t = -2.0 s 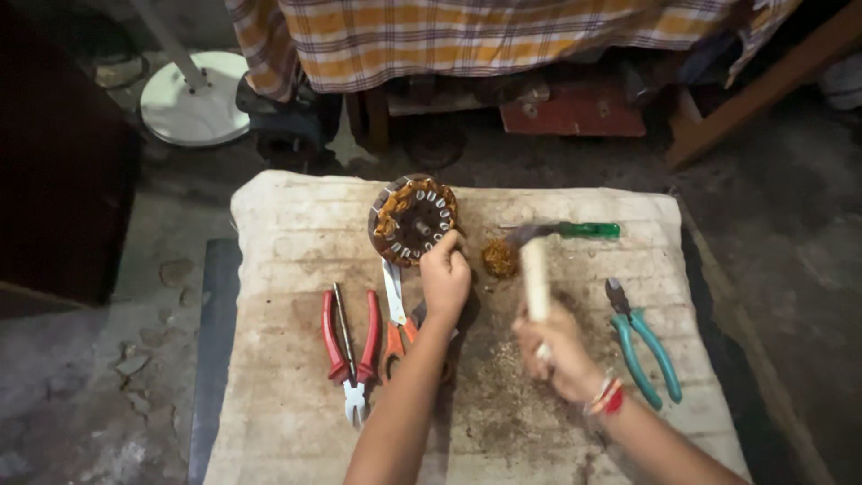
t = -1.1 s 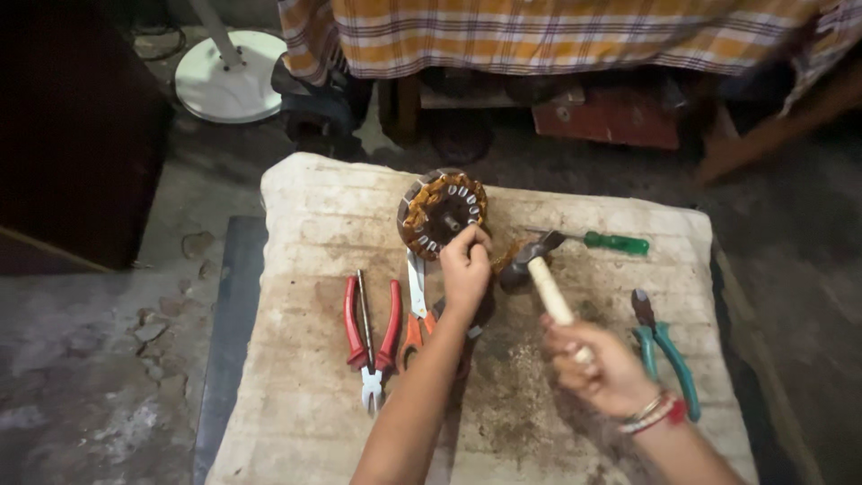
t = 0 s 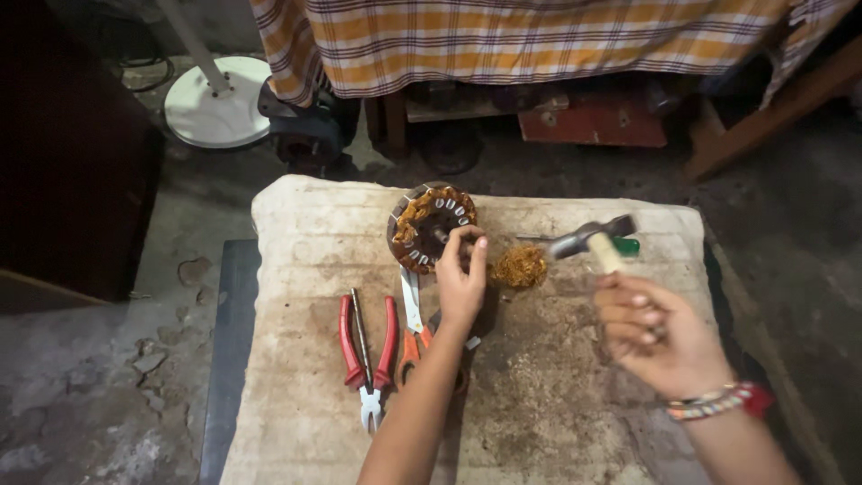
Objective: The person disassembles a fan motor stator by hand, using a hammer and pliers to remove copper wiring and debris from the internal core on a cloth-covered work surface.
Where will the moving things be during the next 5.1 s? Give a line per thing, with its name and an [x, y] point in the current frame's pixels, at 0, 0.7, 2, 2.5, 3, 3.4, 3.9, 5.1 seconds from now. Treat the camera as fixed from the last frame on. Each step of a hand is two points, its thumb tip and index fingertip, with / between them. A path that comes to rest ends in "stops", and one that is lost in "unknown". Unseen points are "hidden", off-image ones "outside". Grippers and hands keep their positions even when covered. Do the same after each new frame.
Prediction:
wooden-handled hammer: [609, 263] [594, 284] [604, 318] [611, 322] [605, 332] [594, 332] stops
ball of copper wire: [519, 267] [519, 267] [521, 269] [580, 230] [655, 271] [638, 277] stops
left hand: [482, 240]/[480, 239] [496, 243]/[492, 252] [527, 275]/[496, 247] [593, 227]/[561, 219] [665, 287]/[649, 241] [604, 329]/[596, 288] [579, 343]/[574, 330] [448, 254]/[439, 246]
right hand: [624, 278]/[612, 278] [598, 295]/[597, 298] [599, 350]/[579, 345] [606, 347]/[591, 346] [604, 347]/[591, 344] [644, 418]/[635, 378] [614, 476]/[601, 418] [655, 379]/[672, 351]

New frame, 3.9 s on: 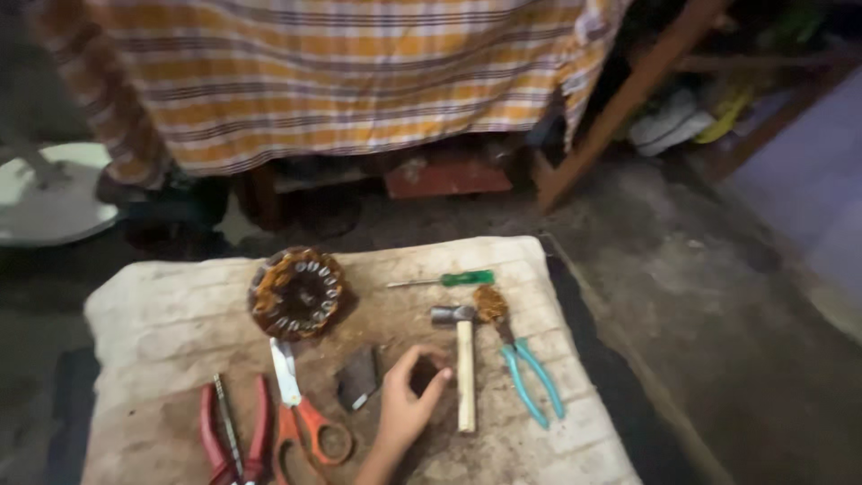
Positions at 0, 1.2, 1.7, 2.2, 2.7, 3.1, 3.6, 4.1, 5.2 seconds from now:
teal-handled cutting pliers: [519, 358] [518, 363] [534, 345] [429, 331] [323, 309] [333, 311] [333, 316] [331, 313] [326, 323]
left hand: [449, 372]/[443, 361] [302, 317]/[294, 311] [288, 296]/[259, 272] [286, 306]/[247, 275] [280, 308]/[244, 278] [282, 311]/[251, 280] [279, 312]/[247, 279] [281, 312]/[251, 279] [286, 312]/[254, 282]
right hand: outside/[472, 436] [515, 387]/[526, 359] [543, 375]/[544, 350] [447, 358]/[421, 345] [348, 327]/[329, 328] [358, 328]/[336, 325] [364, 336]/[334, 329] [358, 324]/[341, 315] [340, 350]/[339, 332]

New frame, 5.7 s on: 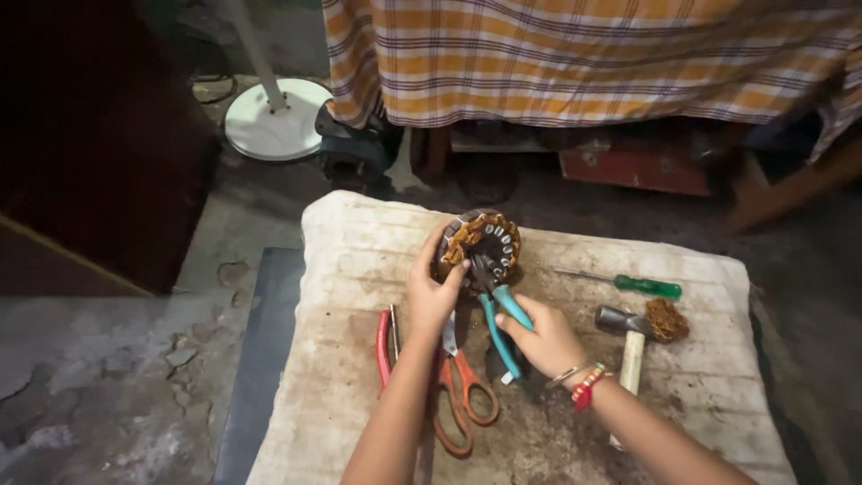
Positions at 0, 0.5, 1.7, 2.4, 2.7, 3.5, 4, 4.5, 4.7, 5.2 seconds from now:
teal-handled cutting pliers: [498, 302] [525, 281] [509, 282] [511, 276] [516, 269] [487, 259] [484, 265] [586, 286] [562, 271] [479, 261]
round fan motor stator: [478, 251] [477, 257] [473, 250] [474, 250] [479, 244] [457, 235] [458, 235] [453, 228] stops
left hand: [466, 265]/[446, 226] [464, 264]/[447, 228] [459, 260]/[442, 224] [460, 259]/[443, 224] [468, 250]/[457, 216] [447, 242]/[422, 208] [447, 249]/[427, 213] [442, 243]/[417, 210] stops
right hand: [502, 320]/[507, 319] [536, 300]/[532, 291] [518, 305]/[499, 304] [518, 301]/[510, 293] [523, 295]/[515, 282] [466, 292]/[482, 276] [474, 301]/[488, 284] [583, 305]/[584, 284] [562, 291]/[551, 283] [481, 279]/[460, 276]

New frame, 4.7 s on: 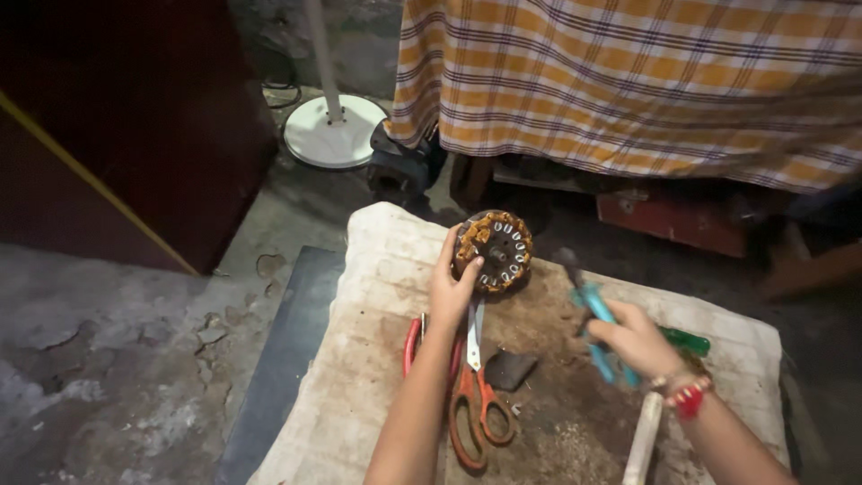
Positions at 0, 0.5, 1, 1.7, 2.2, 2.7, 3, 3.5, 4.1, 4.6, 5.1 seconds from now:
teal-handled cutting pliers: [593, 309] [511, 286] [508, 286] [508, 276] [505, 282] [510, 288] [503, 284] [509, 287] [519, 343] [544, 358] [549, 356]
right hand: [591, 327]/[580, 319] [511, 304]/[490, 298] [510, 305]/[494, 292] [502, 293]/[511, 272] [489, 307]/[497, 298] [493, 308]/[497, 306] [501, 313]/[505, 305] [499, 310]/[496, 298] [511, 368]/[527, 342] [577, 405]/[589, 365] [583, 413]/[580, 374]

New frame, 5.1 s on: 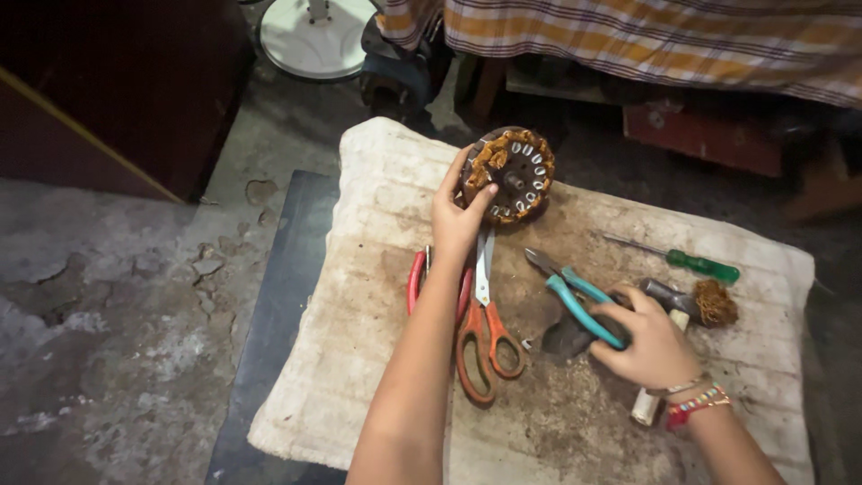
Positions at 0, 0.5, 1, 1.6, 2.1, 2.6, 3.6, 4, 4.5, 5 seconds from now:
teal-handled cutting pliers: [566, 286] [567, 270] [568, 243] [575, 214] [558, 240] [565, 191] [511, 160] [559, 169] [530, 146] [520, 148]
right hand: [598, 344]/[598, 304] [572, 247]/[584, 233] [575, 172]/[571, 175] [605, 184]/[644, 155] [562, 209]/[577, 178] [581, 184]/[582, 151] [497, 187]/[521, 156] [577, 148]/[565, 135] [549, 159]/[561, 94] [541, 160]/[542, 107]

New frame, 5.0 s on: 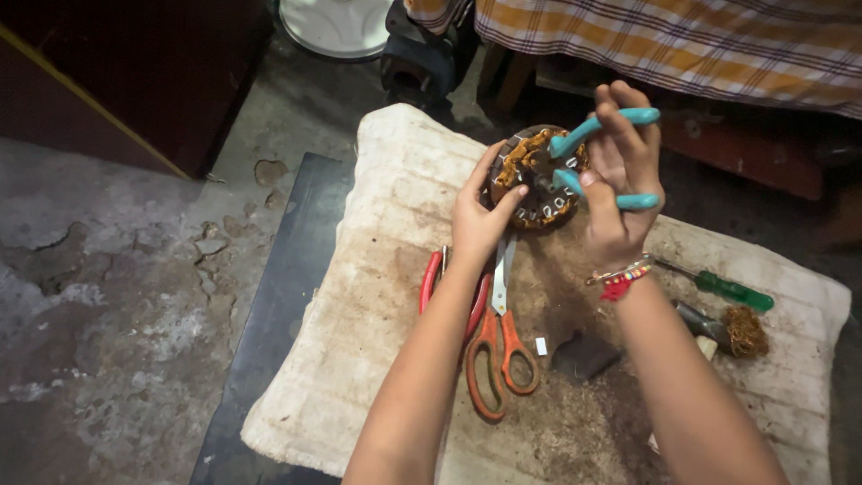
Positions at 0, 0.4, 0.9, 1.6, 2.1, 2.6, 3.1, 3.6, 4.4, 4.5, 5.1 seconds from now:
teal-handled cutting pliers: [570, 160] [575, 164] [568, 160] [616, 164] [574, 166] [557, 188] [559, 155] [599, 161] [560, 152] [561, 151] [548, 158]
right hand: [591, 176]/[603, 118] [606, 174]/[638, 151] [597, 104]/[599, 123] [700, 97]/[689, 113] [608, 167]/[600, 108] [566, 208]/[573, 183] [585, 103]/[593, 103] [690, 83]/[730, 65] [591, 138]/[588, 86] [594, 141]/[593, 89] [571, 160]/[570, 114]

